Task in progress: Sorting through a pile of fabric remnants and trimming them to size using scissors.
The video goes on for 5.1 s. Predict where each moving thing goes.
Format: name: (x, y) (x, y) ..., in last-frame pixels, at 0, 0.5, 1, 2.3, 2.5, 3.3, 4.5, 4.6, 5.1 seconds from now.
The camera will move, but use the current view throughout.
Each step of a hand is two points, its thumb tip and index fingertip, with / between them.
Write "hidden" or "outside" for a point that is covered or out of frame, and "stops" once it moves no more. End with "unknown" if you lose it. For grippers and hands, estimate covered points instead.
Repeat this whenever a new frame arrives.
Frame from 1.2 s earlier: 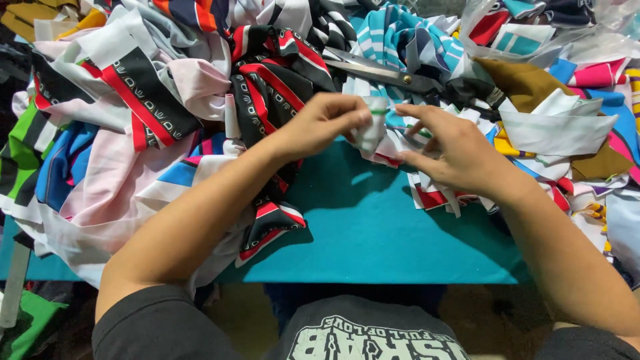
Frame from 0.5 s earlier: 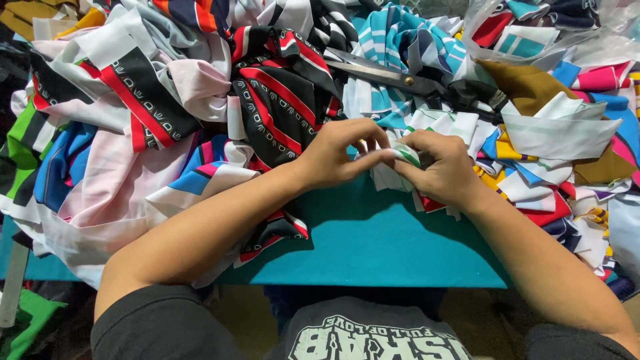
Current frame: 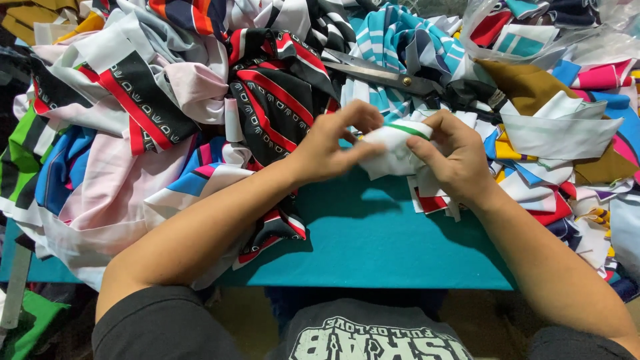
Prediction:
white fabric strip with green stripe: (395, 147) (387, 165) (377, 158) (399, 132) (404, 139) (374, 177) (399, 141) (398, 142) (383, 201)
left hand: (386, 152)/(386, 120) (378, 155)/(395, 133) (364, 129)/(381, 118) (340, 101)/(358, 85) (344, 126)/(365, 91) (333, 160)/(334, 158) (358, 136)/(363, 136) (355, 132)/(365, 130) (364, 184)/(364, 169)
right hand: (406, 141)/(409, 137) (408, 156)/(394, 147) (386, 181)/(377, 158) (412, 139)/(414, 146) (416, 131)/(417, 137) (404, 162)/(398, 163) (440, 149)/(438, 140) (446, 150)/(440, 139) (394, 166)/(385, 155)

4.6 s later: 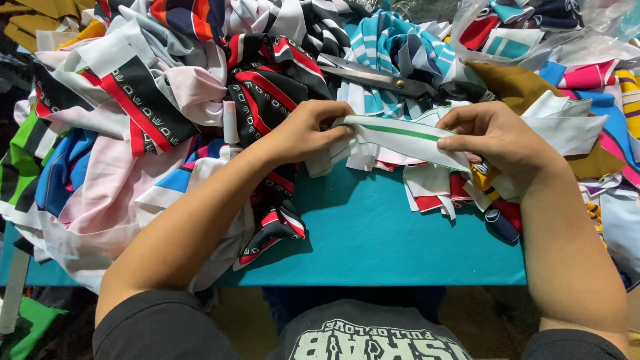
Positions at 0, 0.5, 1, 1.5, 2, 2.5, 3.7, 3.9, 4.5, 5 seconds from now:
white fabric strip with green stripe: (392, 140) (379, 198) (375, 172) (381, 166) (372, 184) (379, 165) (379, 163) (375, 182) (375, 172) (369, 196)
left hand: (350, 131)/(359, 130) (359, 182)/(360, 168) (370, 140)/(371, 136) (366, 138)/(370, 131) (378, 167)/(383, 164) (369, 137)/(375, 133) (376, 147)/(387, 141) (379, 161)/(395, 149) (372, 150)/(377, 148) (369, 137)/(373, 136)
right hand: (438, 148)/(433, 138) (389, 163)/(379, 152) (381, 160)/(375, 159) (394, 146)/(387, 122) (378, 194)/(366, 176) (398, 175)/(392, 177) (389, 172)/(381, 138) (380, 173)/(374, 167) (385, 165)/(377, 158) (385, 198)/(366, 186)

